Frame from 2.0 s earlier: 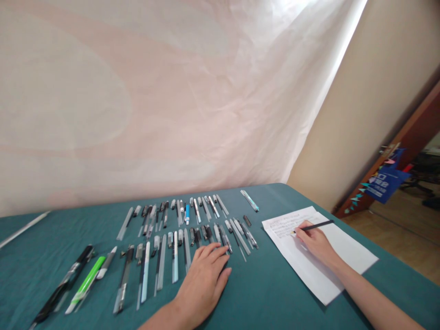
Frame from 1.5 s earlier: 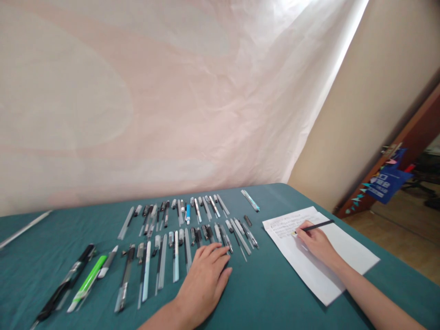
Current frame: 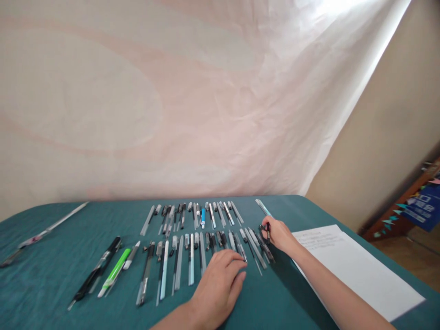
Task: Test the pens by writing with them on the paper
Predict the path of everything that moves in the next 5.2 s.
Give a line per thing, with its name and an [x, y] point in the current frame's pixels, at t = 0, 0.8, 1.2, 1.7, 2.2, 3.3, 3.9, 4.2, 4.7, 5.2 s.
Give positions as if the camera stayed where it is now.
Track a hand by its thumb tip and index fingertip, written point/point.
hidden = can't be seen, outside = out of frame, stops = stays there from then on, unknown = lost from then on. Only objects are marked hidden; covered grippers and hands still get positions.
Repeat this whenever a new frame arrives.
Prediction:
black pen: [268, 231] hidden hidden hidden hidden [244, 223] [271, 211] [269, 212] stops
dark translucent pen cap: [263, 228] [219, 240] [219, 239] [228, 247] [230, 250] [230, 216] [265, 204] [263, 203] [263, 204] hidden
left hand: [243, 275]/[251, 268] [220, 236]/[222, 238] [216, 235]/[218, 235] [224, 240]/[232, 241] [224, 242]/[233, 243] [211, 234]/[213, 229] [233, 258]/[237, 252] [233, 258]/[238, 252] [232, 256]/[236, 251] [231, 256]/[235, 250]
right hand: [266, 232]/[263, 228] [246, 245]/[236, 237] [247, 247]/[244, 251] [243, 251]/[243, 255] [241, 254]/[244, 261] [265, 225]/[261, 226] [282, 219]/[281, 222] [279, 220]/[278, 221] [280, 217]/[279, 220] [263, 245]/[262, 233]

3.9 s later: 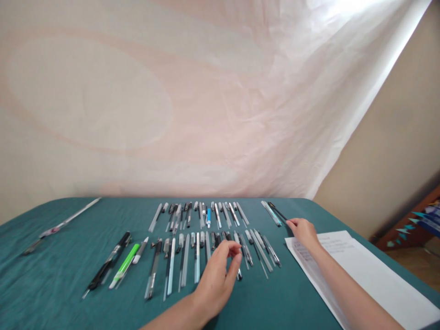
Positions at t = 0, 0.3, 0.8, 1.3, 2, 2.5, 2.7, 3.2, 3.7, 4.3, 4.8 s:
clear pen barrel: [272, 251] [272, 251] [272, 251] [272, 251] [278, 248] [268, 235] [254, 244] [246, 251] [248, 246] stops
black ink refill: hidden hidden hidden hidden [271, 238] [263, 224] [255, 227] [253, 235] [271, 217] [268, 221] [255, 234]
left hand: [240, 257]/[244, 251] [240, 257]/[244, 252] [239, 255]/[242, 250] [238, 255]/[241, 250] [238, 256]/[241, 251] [241, 257]/[245, 252] [248, 262]/[247, 250] [246, 264]/[243, 251] [244, 263]/[247, 258] [245, 265]/[250, 261] [244, 262]/[248, 257]
right hand: [288, 222]/[288, 224] [286, 222]/[285, 223] [286, 219]/[285, 222] [269, 247]/[268, 235] [278, 250]/[273, 238] [265, 237]/[262, 236] [249, 242]/[250, 241] [247, 243]/[247, 246] [267, 222]/[263, 226] [263, 227]/[261, 231] [260, 234]/[254, 235]

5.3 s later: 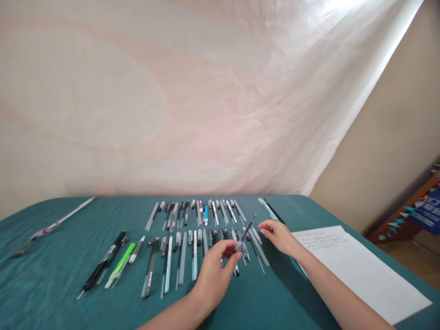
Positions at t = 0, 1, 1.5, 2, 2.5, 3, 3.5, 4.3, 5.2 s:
frosted pen cap: [256, 236] [256, 236] [256, 236] [256, 236] [256, 236] [258, 236] [266, 217] [265, 219] [259, 221]
right hand: [263, 230]/[259, 229] [263, 226]/[263, 226] [275, 218]/[273, 215] [270, 223]/[267, 219] [263, 223]/[261, 223] [259, 235]/[259, 231] [268, 216]/[264, 217] [267, 220]/[265, 217] [257, 226]/[256, 228]

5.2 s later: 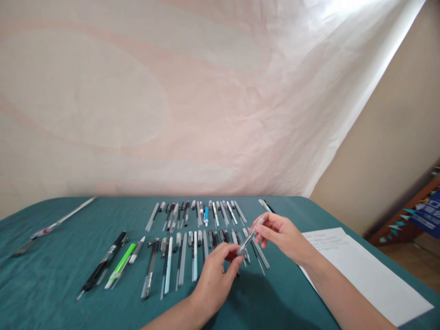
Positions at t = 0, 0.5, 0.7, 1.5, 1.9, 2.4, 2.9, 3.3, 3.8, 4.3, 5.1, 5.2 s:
clear pen barrel: [247, 240] [241, 241] [241, 237] stops
frosted pen cap: [260, 223] [259, 225] [254, 223] [254, 225] stops
left hand: [240, 258]/[245, 255] [234, 253]/[238, 250] [234, 251]/[237, 248] [233, 250]/[235, 249] [233, 250]/[234, 249] [233, 250]/[235, 249] [233, 251]/[234, 249] [231, 250]/[233, 250] [231, 249]/[232, 250] [231, 251]/[233, 253] [232, 251]/[233, 252] [231, 248]/[232, 249]
right hand: [257, 228]/[256, 229] [256, 226]/[255, 229] [265, 219]/[255, 213] [265, 218]/[255, 216] [264, 218]/[255, 216] [262, 220]/[253, 218] [261, 220]/[255, 222] [260, 220]/[253, 222] [260, 219]/[252, 221] [261, 220]/[256, 226] [261, 220]/[256, 225] [261, 221]/[256, 219]

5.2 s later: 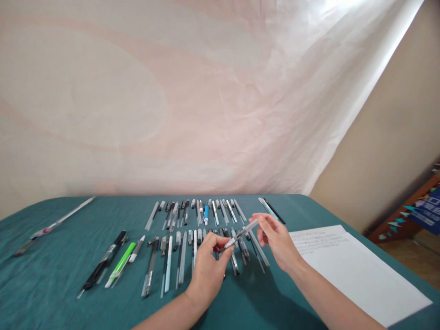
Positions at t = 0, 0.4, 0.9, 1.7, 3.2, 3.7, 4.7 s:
clear pen barrel: [239, 236] [240, 236] [251, 239] [278, 227] [282, 220] [325, 233] [318, 239]
frosted pen cap: [252, 225] [253, 220] [251, 217] [266, 218] [282, 208] [337, 230] [334, 235]
left hand: [231, 247]/[231, 247] [234, 251]/[235, 245] [253, 281]/[264, 257] [252, 284]/[258, 258] [265, 301]/[274, 288] outside/[303, 286] [311, 327]/[301, 286]
right hand: [261, 219]/[255, 217] [248, 242]/[240, 227] [250, 236]/[244, 229] [269, 229]/[263, 229] [280, 223]/[274, 213] [305, 231]/[302, 234] [303, 239]/[304, 246]

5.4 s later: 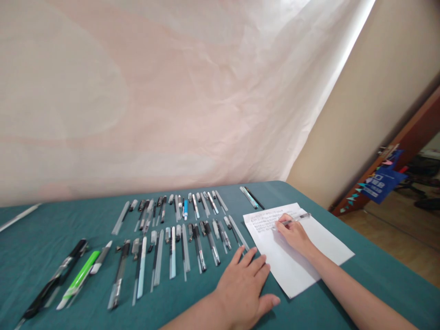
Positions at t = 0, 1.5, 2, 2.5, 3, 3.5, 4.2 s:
clear pen barrel: [291, 222] [292, 222] [296, 220] [269, 257] [266, 261] [257, 253] [257, 199]
frosted pen cap: [304, 216] [305, 216] [309, 216] [259, 230] [256, 231] [244, 226] [250, 192]
left hand: [283, 304]/[275, 268] [282, 303]/[274, 268] [281, 304]/[274, 268] [287, 313]/[282, 275] [284, 309]/[277, 288] [273, 292]/[270, 263] [259, 274]/[260, 256]
right hand: [278, 223]/[280, 229] [279, 223]/[280, 229] [280, 221]/[281, 228] [259, 241]/[256, 239] [257, 245]/[251, 241] [252, 238]/[254, 246] [253, 192]/[253, 190]

